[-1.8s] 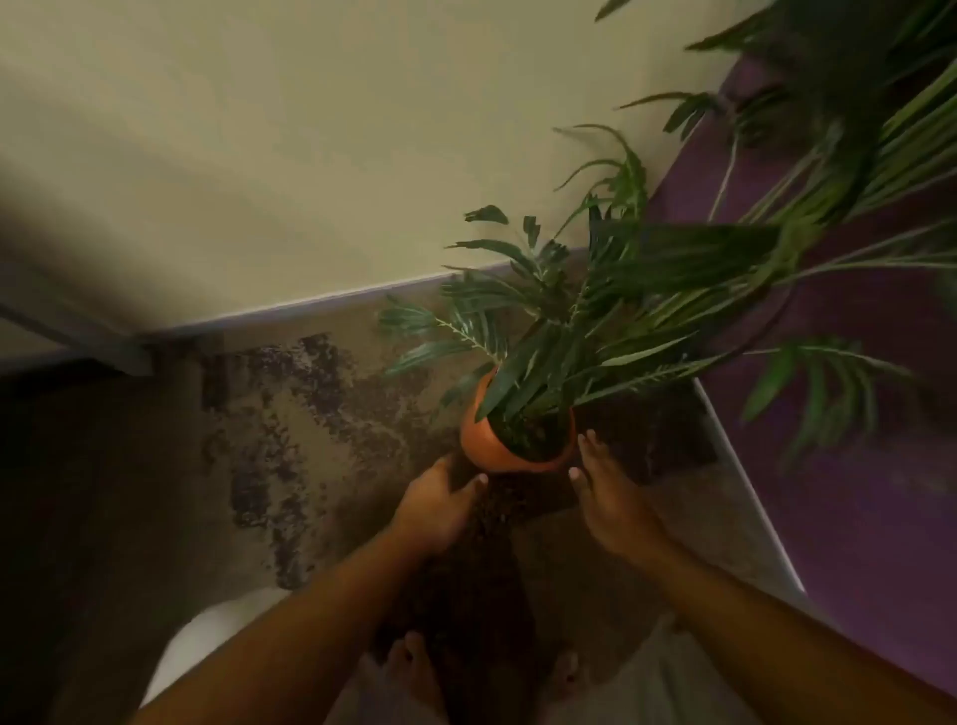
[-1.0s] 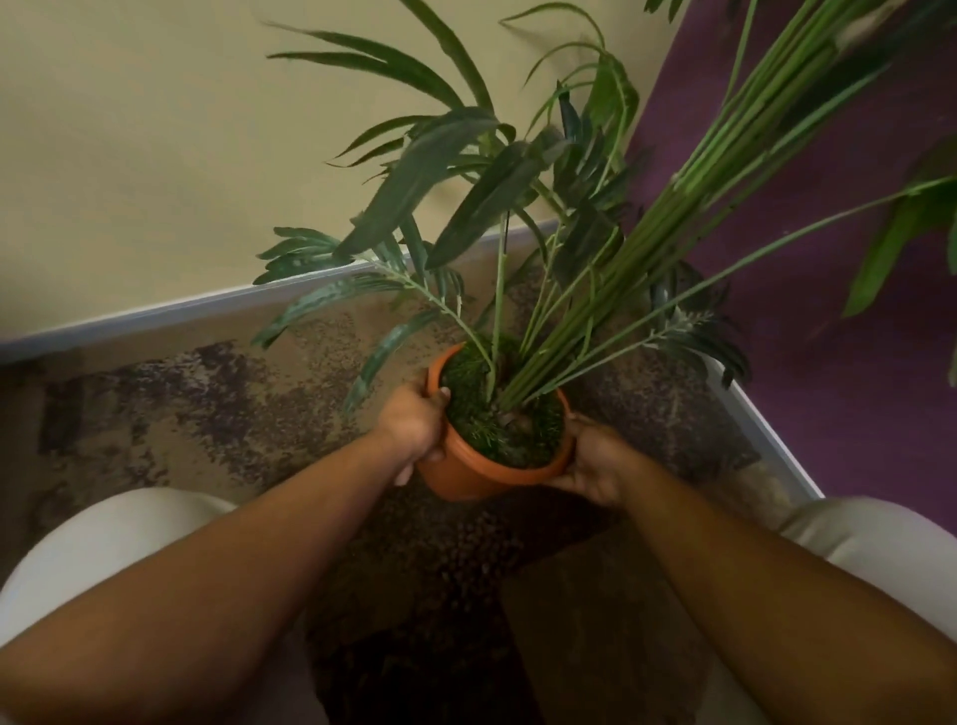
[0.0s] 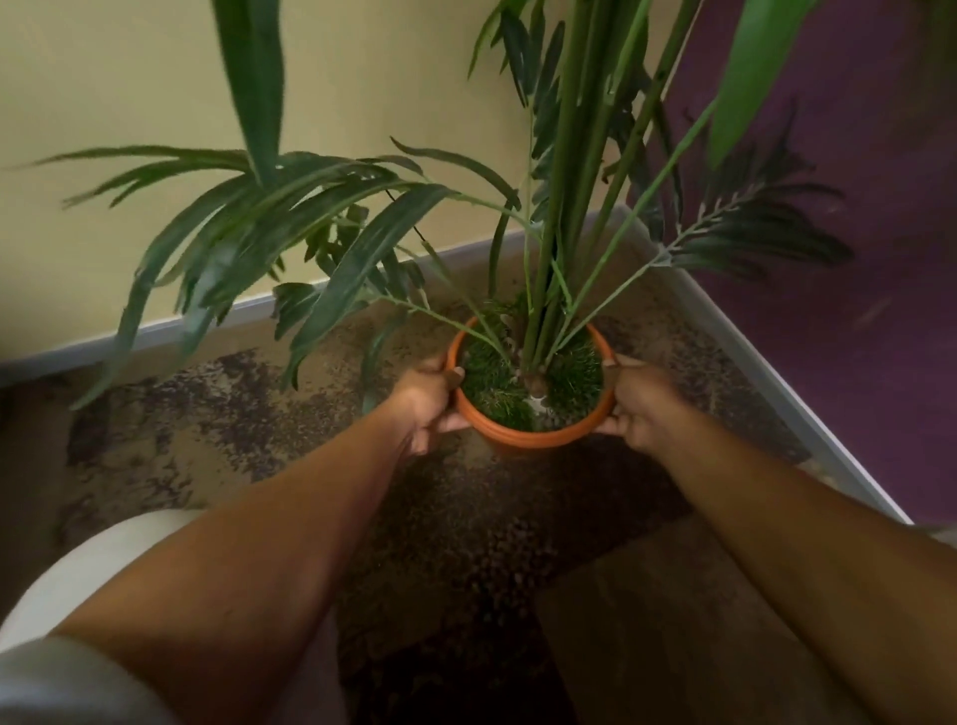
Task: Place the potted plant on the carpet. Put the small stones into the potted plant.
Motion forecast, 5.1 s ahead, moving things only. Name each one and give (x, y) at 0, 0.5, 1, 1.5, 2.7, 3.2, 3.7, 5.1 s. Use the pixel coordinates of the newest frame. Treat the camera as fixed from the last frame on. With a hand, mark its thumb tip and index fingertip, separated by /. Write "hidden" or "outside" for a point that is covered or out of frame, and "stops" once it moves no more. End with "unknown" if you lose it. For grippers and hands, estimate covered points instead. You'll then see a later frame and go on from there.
palm plant in orange pot: (529, 378) (527, 379) (525, 376) (478, 389) (465, 405) stops
small brown stones: (508, 562) (508, 562) (508, 562) (508, 562) (508, 562) (508, 562) (510, 549) (511, 540)
left hand: (456, 373)/(470, 360) (460, 376)/(468, 360) (454, 370)/(465, 351) (405, 389)/(421, 372) (361, 435)/(383, 442) (502, 573)/(482, 525) (482, 546)/(484, 533) (487, 538)/(493, 535)
right hand: (603, 366)/(590, 358) (594, 366)/(593, 359) (595, 372)/(594, 364) (551, 378)/(542, 371) (564, 411)/(557, 421) (517, 551)/(518, 514) (520, 542)/(519, 537) (528, 520)/(522, 523)

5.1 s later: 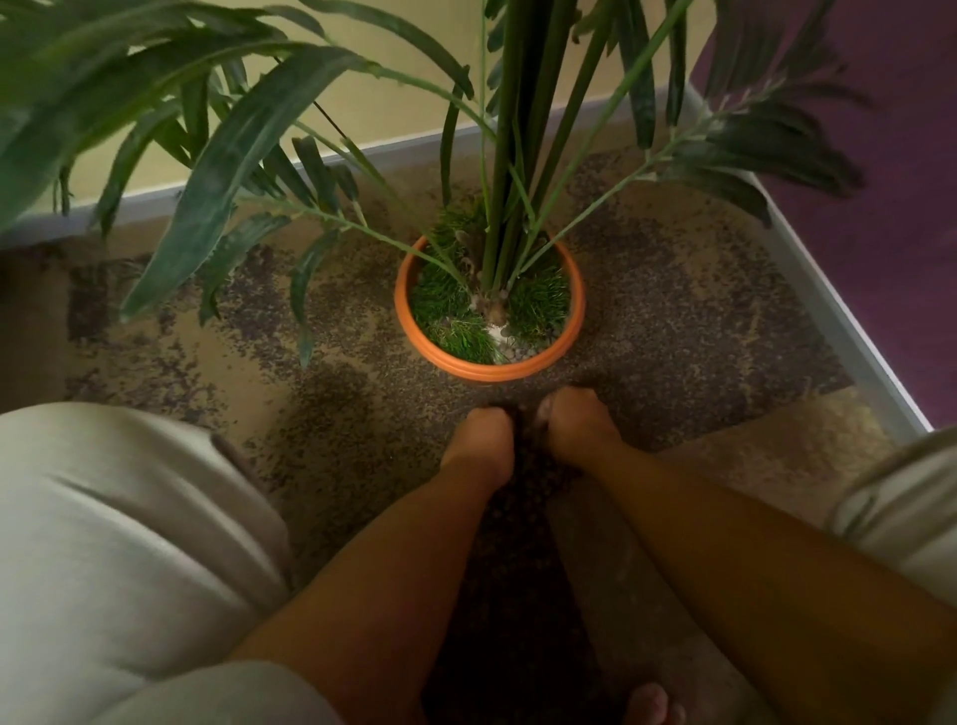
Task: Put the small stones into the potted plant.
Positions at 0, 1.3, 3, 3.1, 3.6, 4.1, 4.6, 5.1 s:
small brown stones: (529, 441) (502, 336) (536, 465) (536, 465) (522, 465) (525, 458) (527, 452) (498, 340)
left hand: (502, 439)/(508, 438) (467, 336)/(477, 334) (498, 491)/(490, 481) (495, 493)/(490, 488) (488, 488)/(481, 485) (489, 469)/(486, 463) (517, 458)/(503, 446) (466, 346)/(462, 325)
right hand: (547, 425)/(540, 427) (523, 334)/(527, 327) (591, 479)/(598, 466) (574, 480)/(583, 455) (549, 468)/(545, 453) (553, 452)/(540, 451) (550, 447)/(539, 446) (527, 333)/(524, 321)

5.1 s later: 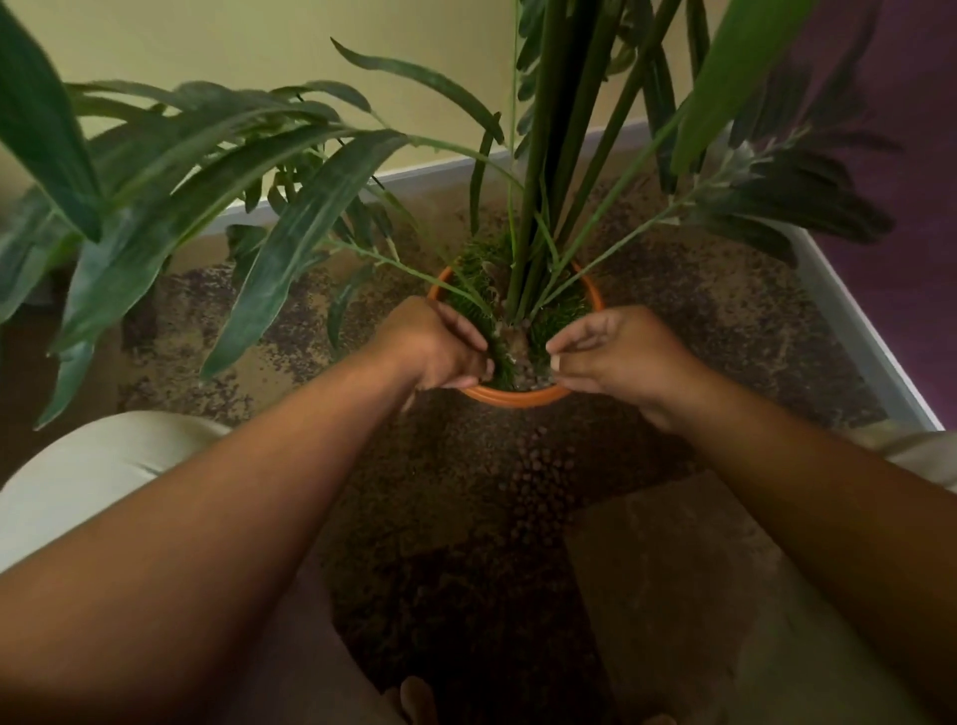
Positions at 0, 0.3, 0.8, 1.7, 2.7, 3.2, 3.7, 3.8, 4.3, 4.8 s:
small brown stones: (520, 369) (522, 366) (539, 480) (536, 475) (527, 474) (505, 380) (514, 364) (514, 365) (540, 494) (540, 494)
left hand: (489, 375)/(486, 356) (482, 350)/(490, 339) (496, 536)/(493, 539) (491, 501)/(493, 497) (487, 482)/(495, 477) (464, 377)/(459, 352) (468, 332)/(479, 330) (474, 333)/(483, 324) (505, 497)/(502, 493) (521, 487)/(525, 452)
right hand: (548, 363)/(546, 353) (565, 353)/(542, 342) (593, 477)/(595, 470) (546, 477)/(548, 448) (560, 464)/(552, 461) (551, 414)/(544, 401) (551, 364)/(537, 349) (562, 364)/(538, 347) (587, 462)/(588, 448) (550, 513)/(566, 474)

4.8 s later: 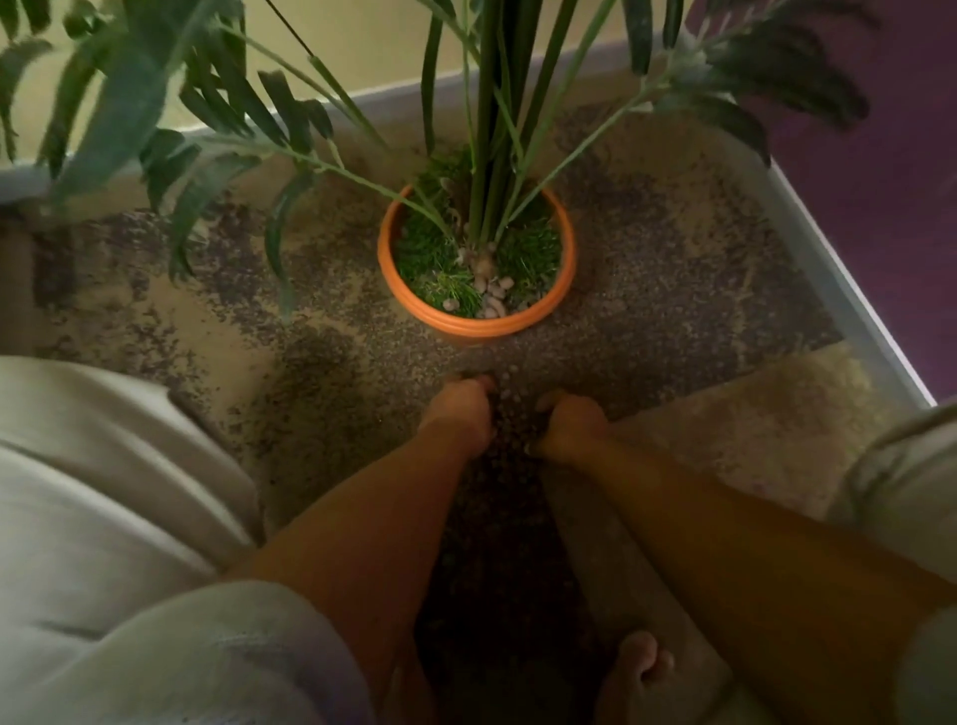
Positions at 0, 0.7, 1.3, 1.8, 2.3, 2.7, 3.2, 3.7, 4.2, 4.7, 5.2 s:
small brown stones: (514, 419) (509, 415) (517, 408) (493, 289) (483, 275) (509, 425) (509, 425) (516, 430) (520, 422) (490, 286) (477, 270)
left hand: (493, 424)/(496, 391) (484, 408)/(493, 404) (500, 416)/(497, 405) (457, 280)/(462, 262) (459, 223)/(454, 239) (466, 296)/(448, 316) (496, 488)/(468, 455) (490, 448)/(493, 442) (508, 447)/(496, 436) (441, 297)/(442, 294) (439, 259)/(436, 254)
right hand: (524, 449)/(539, 411) (521, 425)/(517, 418) (529, 408)/(530, 403) (526, 310)/(524, 299) (525, 258)/(504, 245) (589, 260)/(581, 263) (519, 480)/(562, 439) (524, 446)/(526, 429) (535, 426)/(544, 417) (540, 303)/(539, 292) (527, 279)/(515, 253)

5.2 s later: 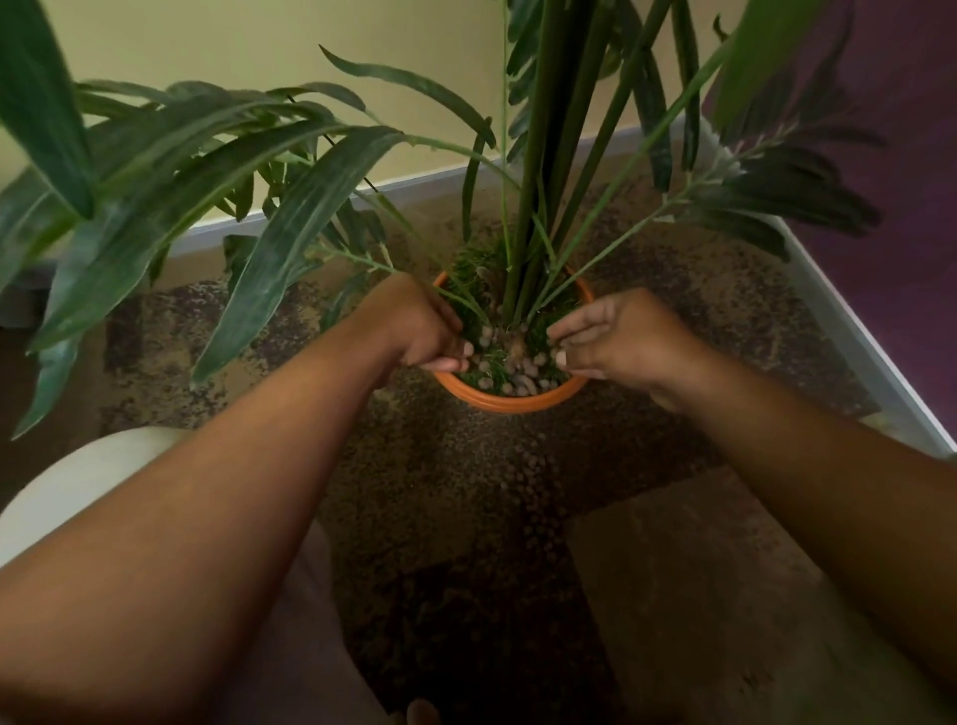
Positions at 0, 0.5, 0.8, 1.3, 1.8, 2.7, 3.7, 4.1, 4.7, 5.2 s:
small brown stones: (513, 363) (536, 500) (536, 500) (536, 500) (538, 494) (537, 494) (511, 356) (517, 365) (538, 487) (546, 480)
left hand: (477, 348)/(472, 340) (481, 404)/(491, 396) (502, 519)/(504, 516) (503, 506)/(502, 460) (498, 485)/(509, 483) (500, 491)/(504, 486) (460, 343)/(463, 345) (456, 343)/(460, 349) (518, 506)/(498, 475) (523, 495)/(520, 485)
right hand: (557, 362)/(546, 337) (594, 353)/(590, 348) (578, 480)/(590, 465) (526, 556)/(582, 508) (537, 510)/(547, 497) (546, 510)/(549, 500) (551, 342)/(554, 335) (582, 334)/(575, 329) (555, 538)/(580, 512) (577, 495)/(585, 490)

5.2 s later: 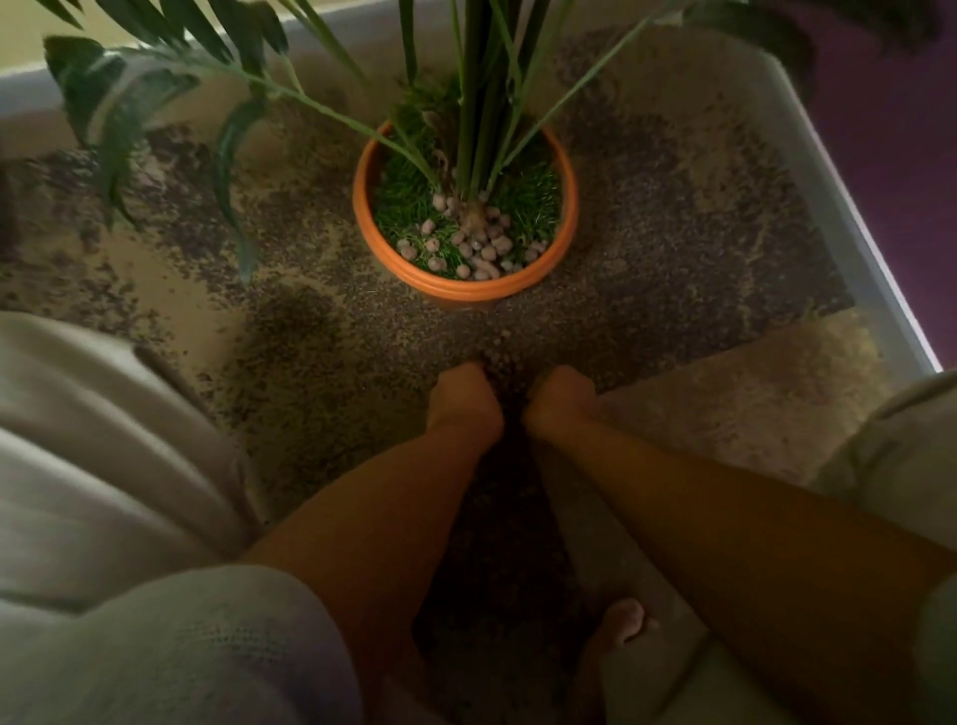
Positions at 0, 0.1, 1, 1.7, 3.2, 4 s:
left hand: (485, 396)/(482, 386) (484, 397)/(479, 390) (470, 389)/(469, 386) (488, 375)/(486, 362) (451, 393)/(449, 391) (488, 375)/(493, 364)
right hand: (542, 395)/(551, 390) (543, 386)/(547, 380) (519, 374)/(503, 371) (507, 370)/(508, 365) (523, 407)/(536, 369) (484, 391)/(493, 373)

